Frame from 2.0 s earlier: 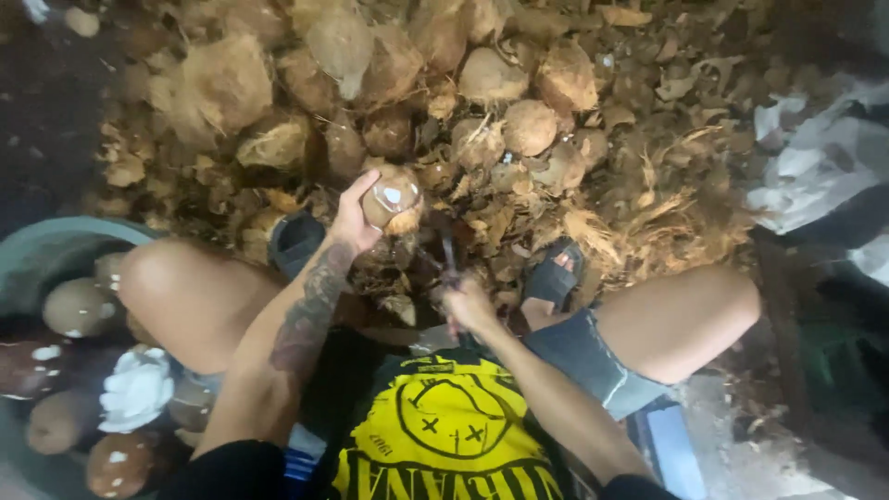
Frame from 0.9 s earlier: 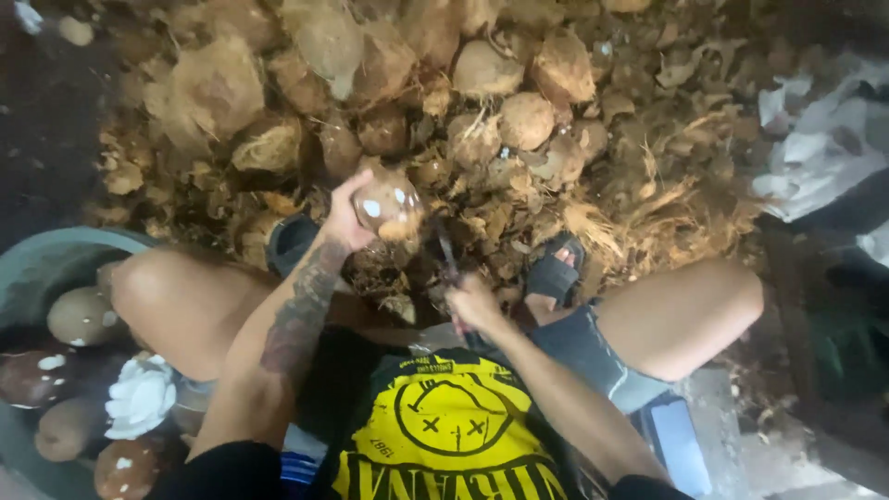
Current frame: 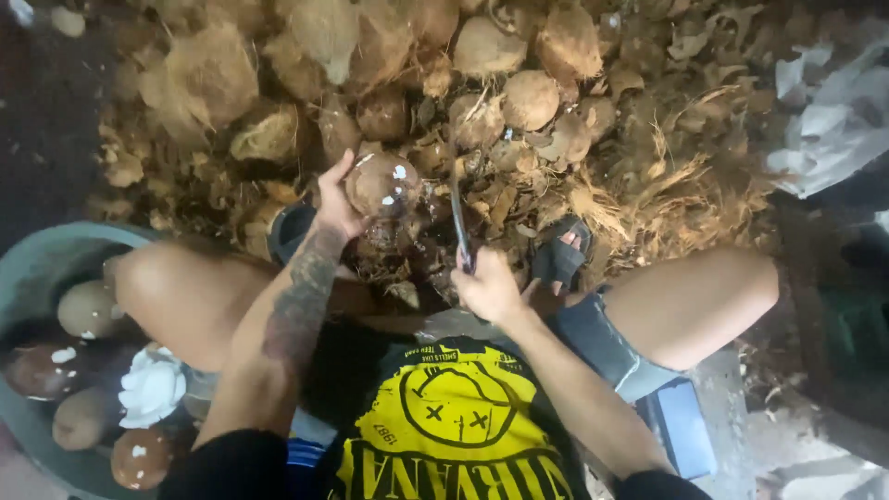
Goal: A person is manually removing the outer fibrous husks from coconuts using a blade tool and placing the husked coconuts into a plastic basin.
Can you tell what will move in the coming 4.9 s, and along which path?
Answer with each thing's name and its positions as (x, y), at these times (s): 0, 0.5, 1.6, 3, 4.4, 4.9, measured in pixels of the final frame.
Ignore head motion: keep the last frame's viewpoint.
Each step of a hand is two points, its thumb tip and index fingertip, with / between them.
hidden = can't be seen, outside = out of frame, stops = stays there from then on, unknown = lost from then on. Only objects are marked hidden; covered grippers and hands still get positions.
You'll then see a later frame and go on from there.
brown coconut with white chipped spots: (382, 186) (399, 205) (394, 185) outside (111, 269) (111, 269)
curved machete blade: (458, 215) (444, 237) (460, 208) (456, 237) stops
left hand: (360, 157)/(387, 158) (373, 167)/(386, 166) (369, 148)/(405, 157) outside outside (193, 53)/(180, 53)
right hand: (457, 281)/(461, 291) (447, 291)/(445, 296) (453, 257)/(456, 259) (3, 119)/outside unknown

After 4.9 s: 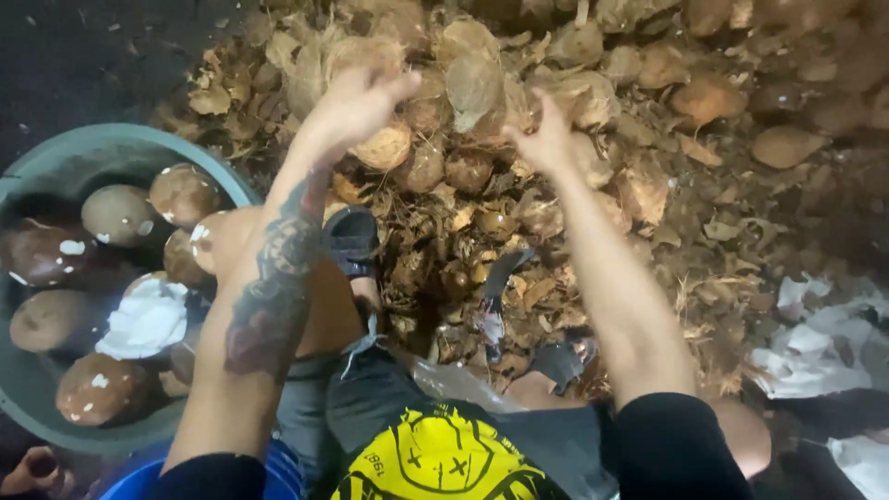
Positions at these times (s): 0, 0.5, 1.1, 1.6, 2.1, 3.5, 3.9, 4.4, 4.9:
pale tan fibrous coconut: (472, 86) (476, 88) (564, 222) (512, 265) (529, 275) (475, 265) (476, 280) (492, 281) (459, 241)
left hand: (423, 71)/(390, 57) (422, 87)/(372, 56) (530, 277)/(586, 162) (504, 302)/(524, 234) (524, 320)/(537, 261) (485, 236)/(499, 237) (487, 251)/(490, 246) (499, 260)/(494, 241) (466, 207)/(467, 217)
right hand: (500, 124)/(532, 87) (457, 87)/(502, 64) (593, 177)/(562, 190) (577, 217)/(558, 215) (621, 229)/(566, 231) (582, 296)/(587, 297) (499, 263)/(493, 243) (555, 269)/(547, 274) (487, 320)/(494, 326)

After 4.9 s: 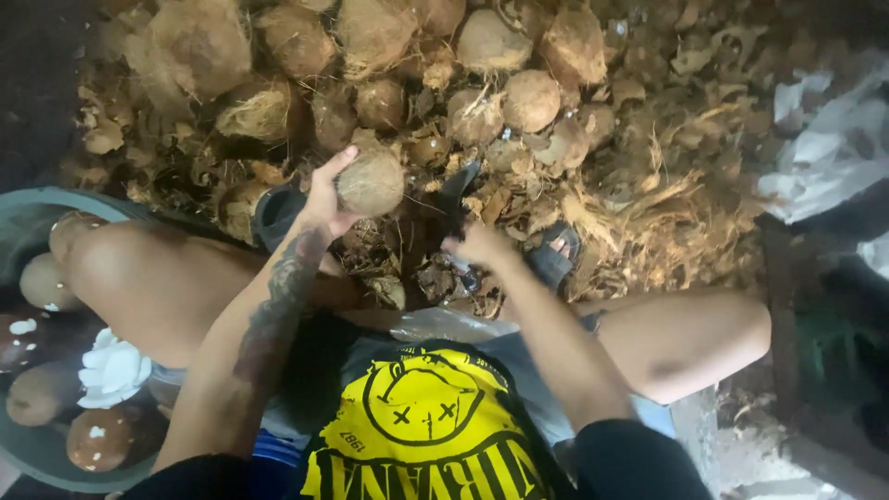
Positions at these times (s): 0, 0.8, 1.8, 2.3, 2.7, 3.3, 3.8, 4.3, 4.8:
curved machete blade: (453, 208) (633, 282) (432, 233) (451, 249) (422, 238) (422, 238) (460, 291) (628, 399) (631, 289)
pale tan fibrous coconut: (369, 182) (378, 187) (383, 184) (367, 182) (375, 179) (382, 191) stops
left hand: (355, 143)/(377, 153) (359, 154)/(385, 162) (375, 149)/(388, 157) (341, 133)/(382, 142) (352, 142)/(377, 148) (375, 148)/(385, 163) (365, 155)/(381, 167) (360, 159)/(383, 165) (363, 164)/(390, 162)
right hand: (457, 249)/(470, 252) (453, 323)/(461, 331) (443, 298)/(442, 303) (447, 293)/(446, 298) (457, 298)/(454, 309) (437, 292)/(444, 299) (421, 267)/(421, 267) (456, 295)/(458, 302) (468, 307)/(473, 310)

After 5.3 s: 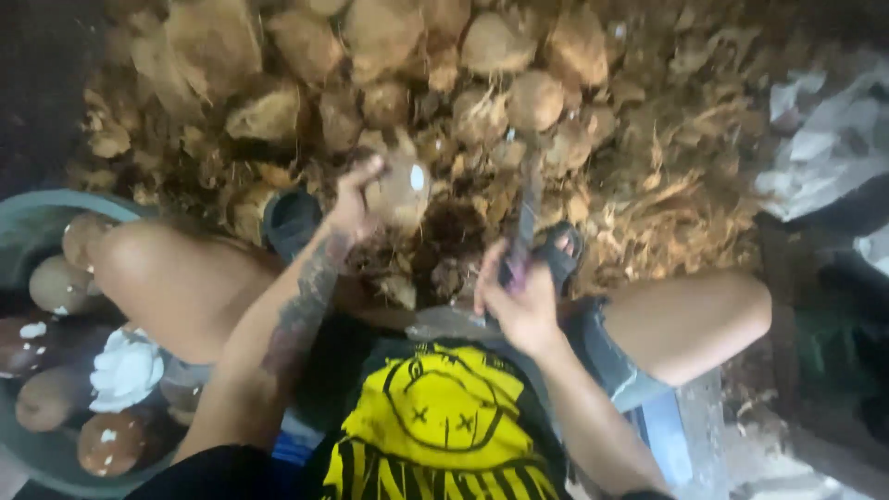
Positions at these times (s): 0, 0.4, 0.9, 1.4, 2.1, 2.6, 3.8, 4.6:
curved machete blade: (526, 222) (451, 234) (495, 181) (460, 236) (483, 242) (459, 255) (450, 232) (562, 340)
pale tan fibrous coconut: (397, 189) (400, 186) (407, 183) (395, 181) (382, 175) (389, 174) (386, 187) (380, 183)
left hand: (373, 152)/(390, 152) (386, 155)/(399, 153) (387, 151)/(404, 148) (375, 148)/(398, 151) (352, 138)/(398, 144) (363, 143)/(392, 142) (368, 140)/(400, 149) (361, 149)/(384, 152)
right hand: (478, 274)/(480, 284) (451, 295)/(454, 305) (441, 278)/(443, 271) (451, 295)/(453, 300) (463, 291)/(463, 312) (448, 283)/(453, 306) (451, 287)/(455, 294) (459, 296)/(455, 278)

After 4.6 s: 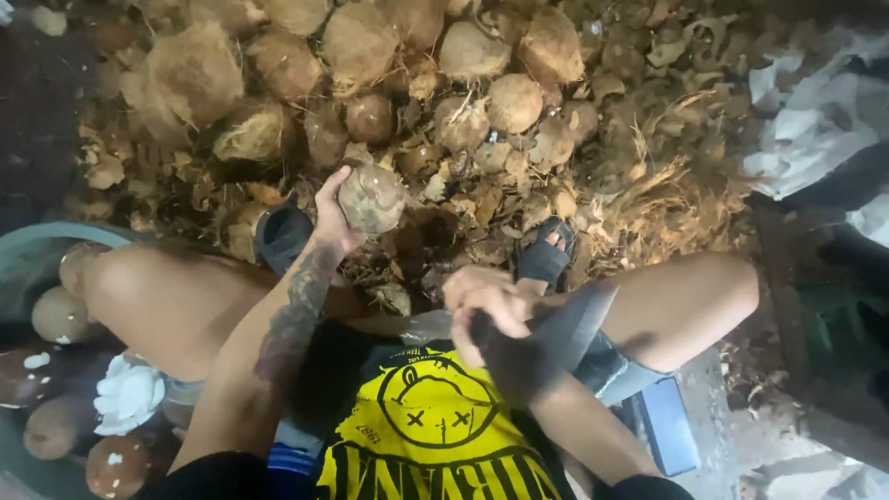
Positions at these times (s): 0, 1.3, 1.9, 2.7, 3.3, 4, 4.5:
curved machete blade: (556, 340) (444, 253) (413, 222) (461, 220) (466, 221) (570, 328) (505, 216)
pale tan fibrous coconut: (371, 199) (378, 198) (370, 180) (370, 180) (390, 209) (382, 204) (394, 208)
left hand: (350, 167)/(374, 169) (364, 171)/(363, 173) (357, 159)/(359, 156) (341, 150)/(365, 144) (383, 185)/(391, 185) (372, 168)/(386, 178) (392, 179)/(391, 180)
right hand: (451, 303)/(446, 286) (421, 289)/(415, 270) (423, 289)/(422, 272) (453, 270)/(451, 271) (446, 297)/(446, 304) (451, 290)/(446, 287) (449, 284)/(455, 287)

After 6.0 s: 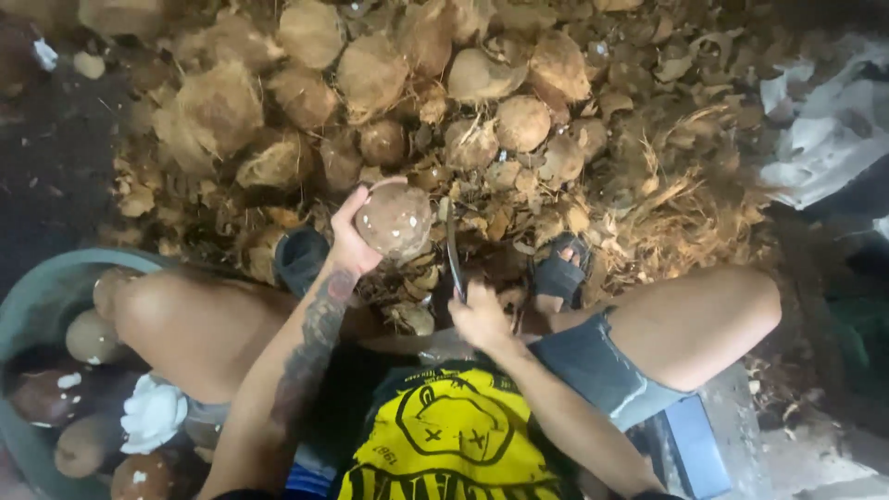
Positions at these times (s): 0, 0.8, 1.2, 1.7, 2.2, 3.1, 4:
curved machete blade: (453, 250) (565, 269) (438, 243) (446, 251) (605, 340) (477, 233) (430, 241)
pale tan fibrous coconut: (393, 219) (400, 214) (396, 204) (400, 213) (394, 221) (393, 196) (388, 202)
left hand: (372, 184)/(393, 178) (390, 186)/(394, 193) (384, 195)/(387, 169) (386, 199)/(390, 175) (384, 191)/(397, 201) (391, 178)/(396, 180) (382, 178)/(388, 186)
right hand: (451, 302)/(454, 310) (462, 299)/(464, 305) (445, 305)/(450, 312) (446, 299)/(448, 307) (461, 297)/(467, 297) (471, 285)/(471, 303) (450, 298)/(449, 307)

